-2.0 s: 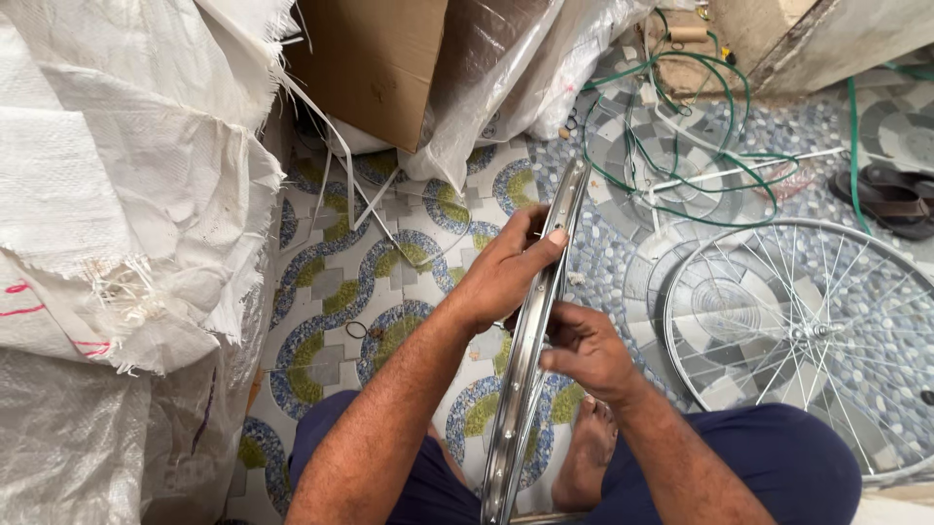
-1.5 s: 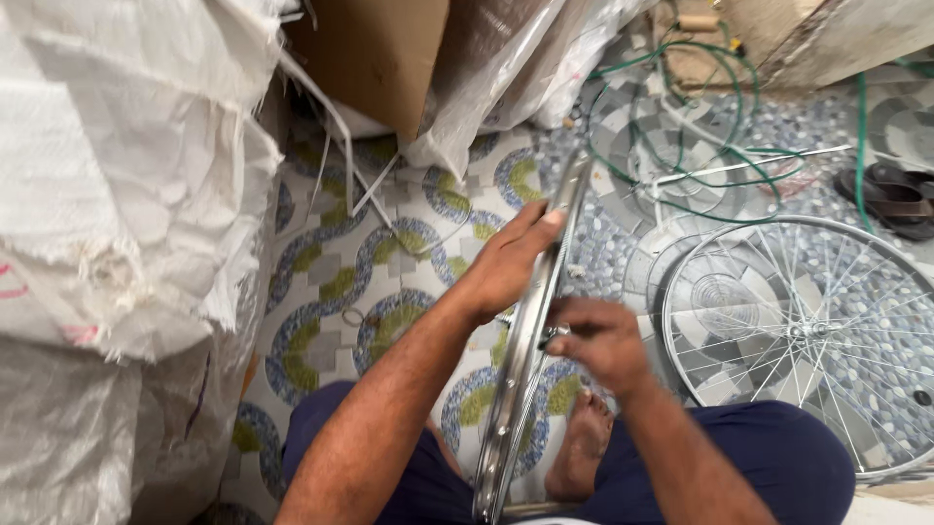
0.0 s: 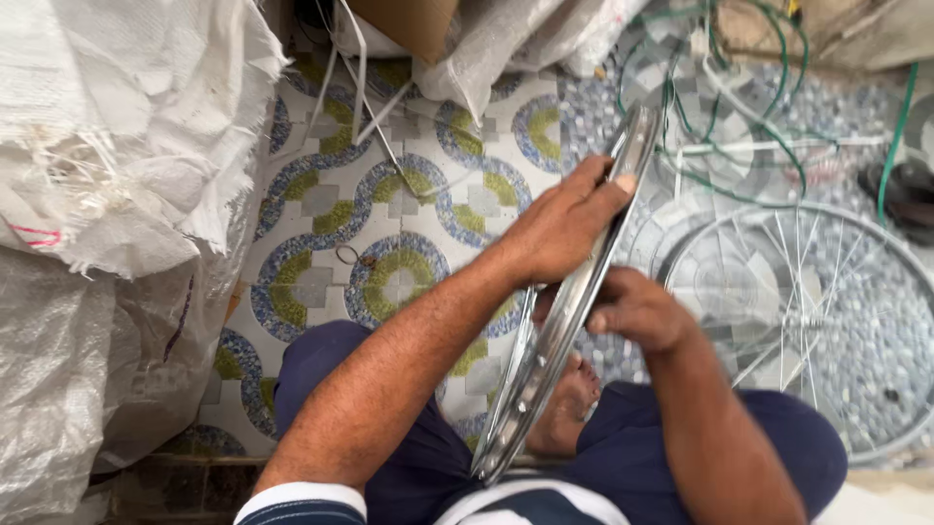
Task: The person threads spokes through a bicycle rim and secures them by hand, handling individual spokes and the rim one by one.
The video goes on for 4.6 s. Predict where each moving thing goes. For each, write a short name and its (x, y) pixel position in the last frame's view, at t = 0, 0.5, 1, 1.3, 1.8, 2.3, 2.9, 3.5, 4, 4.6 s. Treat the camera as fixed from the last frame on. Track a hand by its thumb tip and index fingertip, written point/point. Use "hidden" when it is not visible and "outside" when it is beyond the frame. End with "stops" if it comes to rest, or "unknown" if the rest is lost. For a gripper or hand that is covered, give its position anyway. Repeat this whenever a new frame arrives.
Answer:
chrome spoked bicycle wheel: (569, 296) (566, 295) (569, 294) (568, 299) (570, 295) (567, 297) (568, 299) (564, 302) (566, 303) (599, 288)
round metal spoke key: hidden hidden hidden (589, 327) (590, 327) (590, 325) (590, 323) (571, 352) hidden hidden
left hand: (625, 181)/(614, 169) (618, 180)/(615, 173) (619, 181)/(615, 175) (619, 184)/(615, 179) (626, 184)/(616, 175) (618, 184)/(614, 172) (621, 186)/(616, 179) (614, 182)/(598, 208) (618, 200)/(590, 236) (587, 357)/(577, 294)
right hand: (594, 332)/(565, 306) (538, 322)/(531, 307) (548, 316)/(557, 285) (563, 344)/(575, 315) (541, 321)/(578, 296) (524, 306)/(535, 286) (531, 317)/(580, 297) (559, 368)/(558, 343) (601, 271)/(577, 260) (609, 295)/(617, 273)

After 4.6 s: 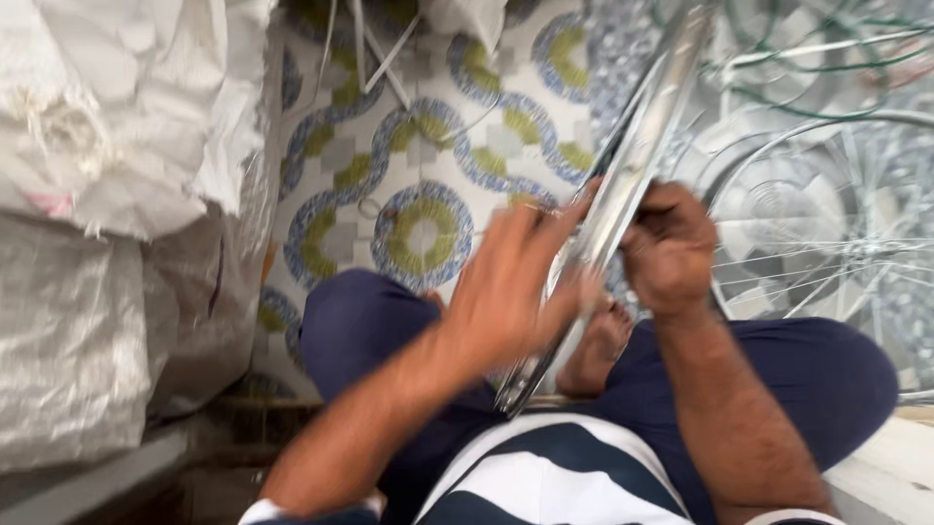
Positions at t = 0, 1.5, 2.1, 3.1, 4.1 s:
chrome spoked bicycle wheel: (606, 219) (613, 205) (592, 207) (585, 201) (583, 213)
round metal spoke key: hidden (635, 219) hidden (612, 213) hidden
left hand: (589, 291)/(579, 226) (582, 329)/(547, 290) (569, 319)/(536, 289) (566, 312)/(534, 282) (569, 325)/(535, 292)
right hand: (620, 227)/(629, 203) (585, 210)/(615, 188) (592, 253)/(576, 184) (558, 195)/(613, 192) (594, 216)/(579, 186)

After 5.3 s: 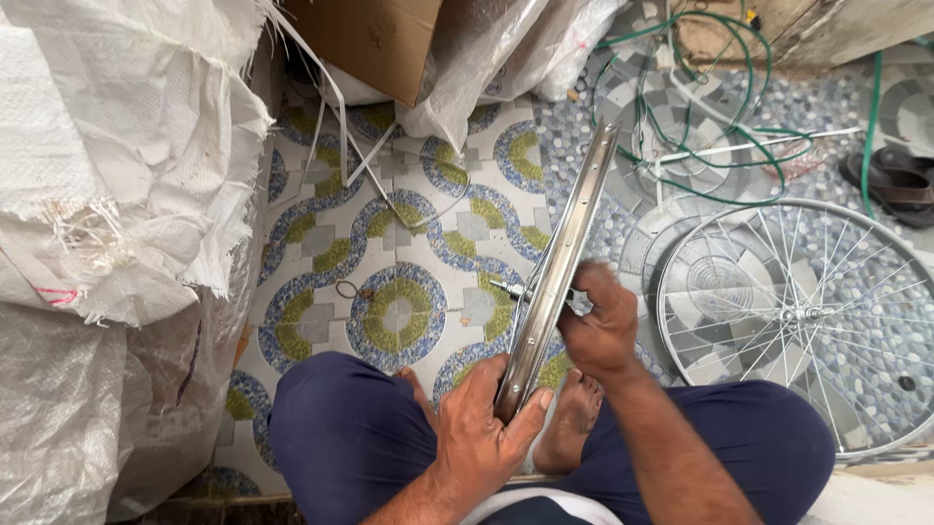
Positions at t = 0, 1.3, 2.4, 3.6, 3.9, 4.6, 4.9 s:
chrome spoked bicycle wheel: (552, 292) (544, 294) (557, 275) (535, 264) (551, 281) (550, 291) (575, 297)
round metal spoke key: (578, 302) (582, 291) (643, 317) (676, 328) (638, 301) (586, 313) (572, 337)
left hand: (543, 396)/(512, 365) (538, 390)/(504, 326) (557, 313)/(536, 267) (521, 357)/(481, 278) (569, 329)/(539, 254) (539, 387)/(518, 281) (548, 418)/(536, 315)
right hand: (546, 295)/(559, 284) (587, 318)/(594, 294) (637, 341)/(653, 318) (659, 352)/(691, 318) (630, 321)/(647, 294) (585, 335)/(591, 308) (563, 361)/(566, 337)

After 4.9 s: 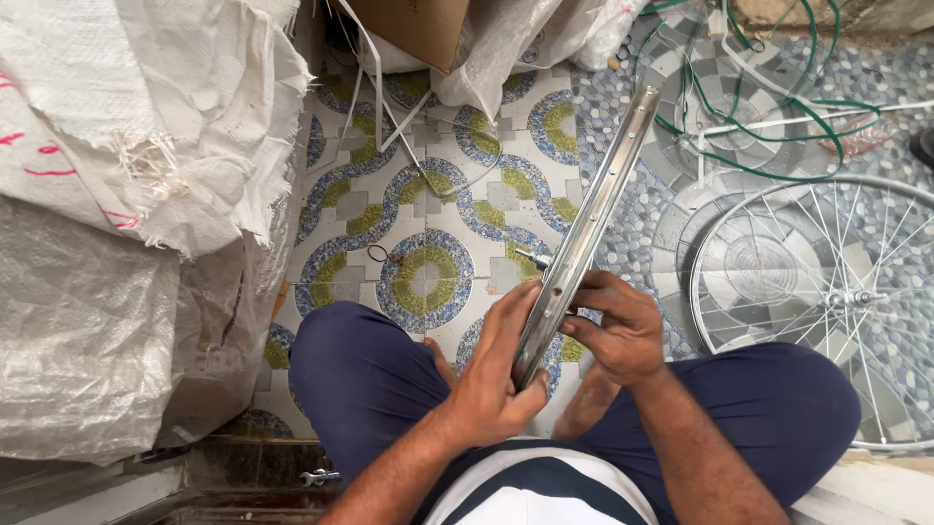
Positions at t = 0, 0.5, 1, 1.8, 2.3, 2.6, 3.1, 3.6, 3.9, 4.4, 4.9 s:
chrome spoked bicycle wheel: (574, 260) (559, 261) (552, 256) (558, 260) (557, 258) (563, 256) (560, 249) (562, 252) (556, 258) (563, 257) (566, 262)
left hand: (544, 377)/(534, 276) (543, 368)/(518, 266) (547, 361)/(517, 265) (554, 362)/(521, 262) (554, 364)/(524, 264) (556, 363)/(529, 264) (560, 362)/(528, 261) (557, 359)/(526, 260) (555, 364)/(524, 265) (559, 368)/(531, 269) (562, 374)/(533, 276)
right hand: (564, 327)/(568, 303) (546, 312)/(543, 268) (557, 313)/(557, 285) (524, 284)/(529, 255) (536, 297)/(550, 279) (580, 307)/(548, 280) (526, 281)/(528, 255) (547, 281)/(557, 261) (552, 320)/(558, 291) (548, 296)/(564, 278) (531, 311)/(526, 275)

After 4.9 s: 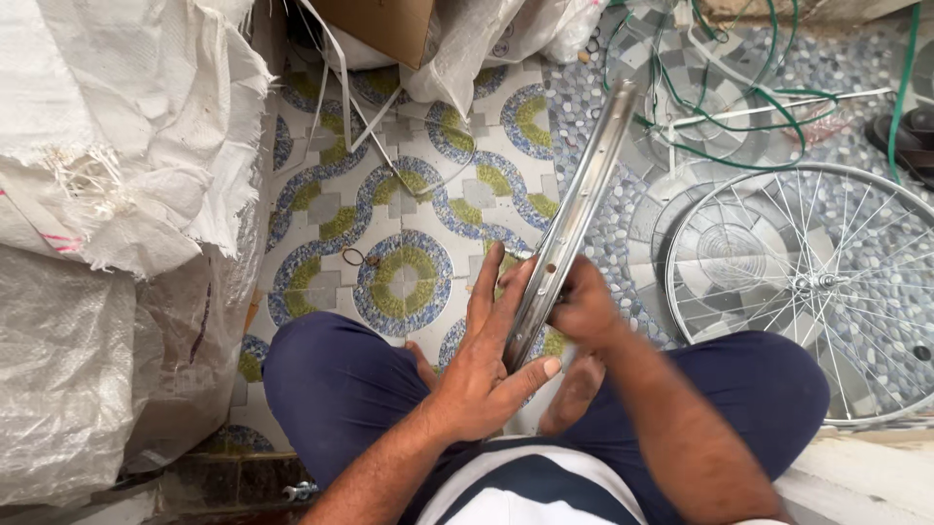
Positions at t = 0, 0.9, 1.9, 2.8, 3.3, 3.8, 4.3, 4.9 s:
left hand: (557, 369)/(524, 269) (539, 356)/(524, 250) (542, 372)/(499, 256) (539, 366)/(493, 253) (533, 372)/(493, 258) (532, 368)/(491, 256) (530, 373)/(491, 262) (566, 321)/(525, 206)
right hand: (521, 304)/(514, 267) (563, 309)/(567, 284) (540, 273)/(553, 254) (515, 282)/(535, 257) (519, 282)/(550, 280) (528, 294)/(564, 274) (550, 322)/(525, 271) (564, 306)/(562, 289)

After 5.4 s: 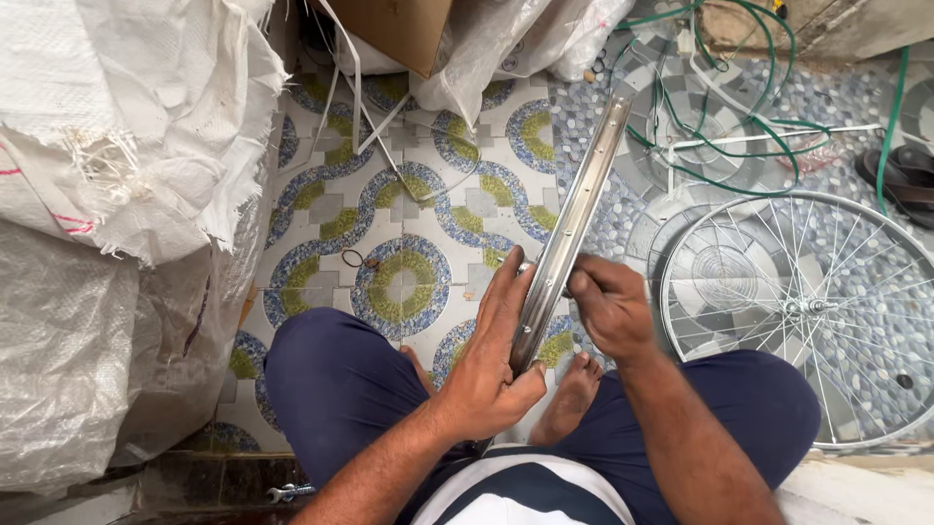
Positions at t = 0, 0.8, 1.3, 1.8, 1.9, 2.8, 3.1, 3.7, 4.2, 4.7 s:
chrome spoked bicycle wheel: (556, 267) (568, 257) (568, 264) (569, 255) (575, 253) (568, 255) (561, 257) (571, 253) stops
left hand: (536, 370)/(525, 264) (541, 370)/(508, 263) (541, 374)/(508, 263) (539, 375)/(505, 262) (544, 376)/(506, 264) (540, 375)/(509, 262) (531, 372)/(498, 260) (535, 377)/(504, 267) stops
right hand: (566, 273)/(549, 265) (570, 313)/(570, 281) (538, 300)/(534, 269) (549, 300)/(545, 258) (537, 272)/(566, 274) (529, 274)/(543, 243) (563, 312)/(533, 272) (586, 305)/(558, 257) (552, 310)/(535, 275) (525, 281)/(527, 260)

